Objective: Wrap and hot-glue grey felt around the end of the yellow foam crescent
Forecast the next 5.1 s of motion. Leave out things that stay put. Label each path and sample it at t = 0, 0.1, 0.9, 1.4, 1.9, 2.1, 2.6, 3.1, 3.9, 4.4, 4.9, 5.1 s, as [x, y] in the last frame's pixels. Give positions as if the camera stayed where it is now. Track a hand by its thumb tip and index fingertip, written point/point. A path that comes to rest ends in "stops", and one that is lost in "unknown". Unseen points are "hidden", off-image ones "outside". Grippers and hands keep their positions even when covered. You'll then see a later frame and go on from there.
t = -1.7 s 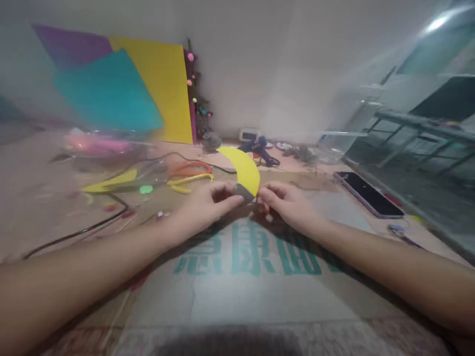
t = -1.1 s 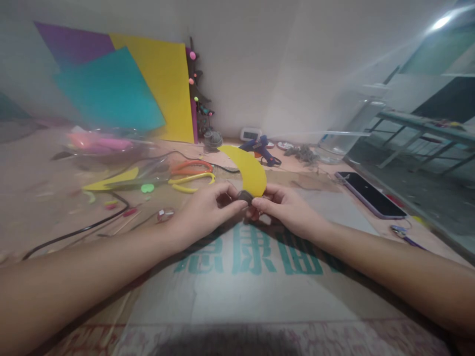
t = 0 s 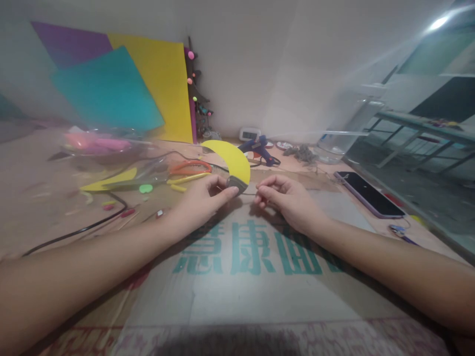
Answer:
yellow foam crescent with grey-wrapped tip: [236, 163] [238, 165] [244, 170] [238, 177] [245, 183] [247, 189] [247, 197] [243, 239] [248, 222] [248, 219] stops
left hand: [241, 188]/[230, 194] [241, 190]/[231, 196] [244, 192]/[237, 200] [237, 193]/[235, 206] [213, 165]/[227, 176] [241, 189]/[237, 198] [249, 205]/[242, 211] [249, 202]/[242, 207] [244, 192]/[236, 203] [243, 191]/[232, 203] stops
right hand: [256, 187]/[258, 189] [255, 188]/[265, 193] [251, 196]/[252, 196] [253, 196]/[256, 196] [267, 180]/[268, 193] [262, 183]/[268, 196] [268, 177]/[268, 188] [247, 198]/[255, 208] [248, 202]/[256, 215] [247, 207]/[252, 212] [249, 203]/[257, 213] [257, 185]/[253, 200]

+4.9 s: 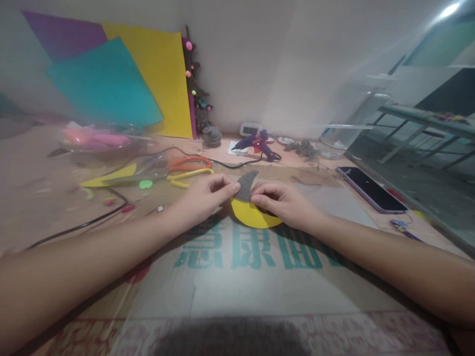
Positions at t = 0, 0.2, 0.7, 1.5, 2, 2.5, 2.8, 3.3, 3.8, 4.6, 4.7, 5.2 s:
right hand: [249, 198]/[258, 208] [257, 180]/[253, 195] [248, 199]/[251, 204] [249, 198]/[253, 205] [248, 199]/[252, 202] [251, 191]/[256, 204] [248, 199]/[249, 200] [248, 194]/[250, 196] [248, 192]/[250, 197] [247, 196]/[250, 200] [247, 197]/[251, 201] [254, 185]/[253, 201]

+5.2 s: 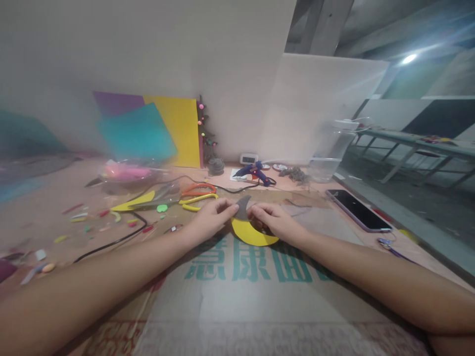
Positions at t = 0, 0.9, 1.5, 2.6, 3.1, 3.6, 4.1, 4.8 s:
yellow foam crescent with grey-wrapped tip: [245, 229] [245, 231] [243, 228] [244, 216] [246, 216] [244, 216] [244, 219] [246, 208]
right hand: [250, 207]/[250, 221] [245, 215]/[250, 224] [248, 215]/[251, 221] [255, 203]/[253, 199] [256, 199]/[248, 198] [251, 216]/[248, 214] [254, 205]/[263, 214] [277, 211]/[280, 213]

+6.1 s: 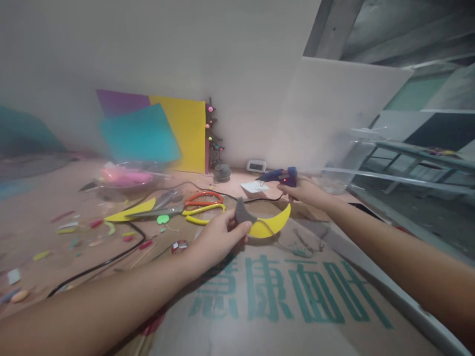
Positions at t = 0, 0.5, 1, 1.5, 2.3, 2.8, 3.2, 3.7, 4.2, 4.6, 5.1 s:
blue hot glue gun: [282, 176] [264, 180] [315, 187] [306, 228] stops
right hand: [279, 187]/[282, 189] [259, 191]/[262, 193] [300, 194]/[296, 195] [292, 237]/[290, 238] [290, 238]/[294, 239] [290, 240]/[292, 238] [289, 240]/[292, 236] [288, 239]/[291, 237] [290, 241]/[291, 233] [288, 239]/[292, 236] [289, 236]/[288, 230]

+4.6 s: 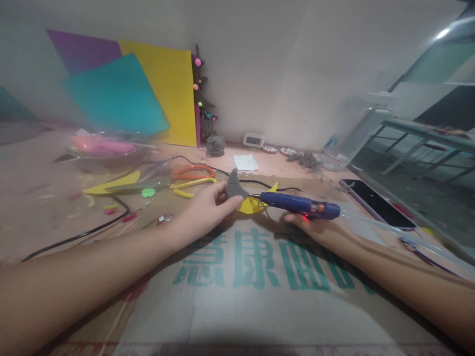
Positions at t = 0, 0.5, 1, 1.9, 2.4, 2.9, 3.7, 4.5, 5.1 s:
yellow foam crescent with grey-wrapped tip: [249, 204] [250, 204] [253, 206] [255, 204] [253, 202] [245, 190] [263, 222] stops
blue hot glue gun: [300, 205] [298, 202] [330, 162] [265, 151] stops
left hand: [247, 199]/[243, 199] [246, 198]/[241, 200] [245, 199]/[239, 205] [245, 198]/[239, 203] [245, 196]/[237, 200] [237, 185]/[234, 190] [250, 209]/[252, 213] stops
right hand: [282, 212]/[286, 211] [283, 209]/[282, 204] [320, 164]/[303, 180] [265, 162]/[269, 161] [280, 172]/[278, 167] [264, 206]/[263, 211] [271, 192]/[265, 191] [259, 206]/[260, 210] [256, 206]/[258, 210]

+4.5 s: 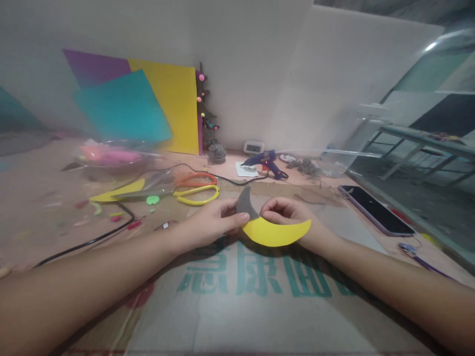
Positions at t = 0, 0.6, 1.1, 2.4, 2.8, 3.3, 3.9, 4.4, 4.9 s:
yellow foam crescent with grey-wrapped tip: [264, 230] [265, 232] [265, 228] [249, 222] [248, 221] [252, 222] [253, 223] [251, 224] [249, 227]
blue hot glue gun: [265, 160] [265, 160] [265, 160] [265, 160] [265, 160] [265, 160] [269, 158] [303, 171] [292, 218]
left hand: [252, 217]/[251, 221] [255, 218]/[253, 222] [254, 216]/[252, 219] [241, 198]/[239, 198] [240, 194]/[235, 202] [242, 197]/[236, 202] [242, 199]/[237, 204] [242, 199]/[232, 206] [241, 199]/[232, 206]
right hand: [260, 212]/[261, 216] [257, 213]/[260, 217] [258, 214]/[255, 212] [270, 218]/[273, 218] [262, 234]/[264, 234] [296, 171]/[293, 171] [264, 168]/[268, 174] [287, 182]/[285, 190] [278, 230]/[291, 228]

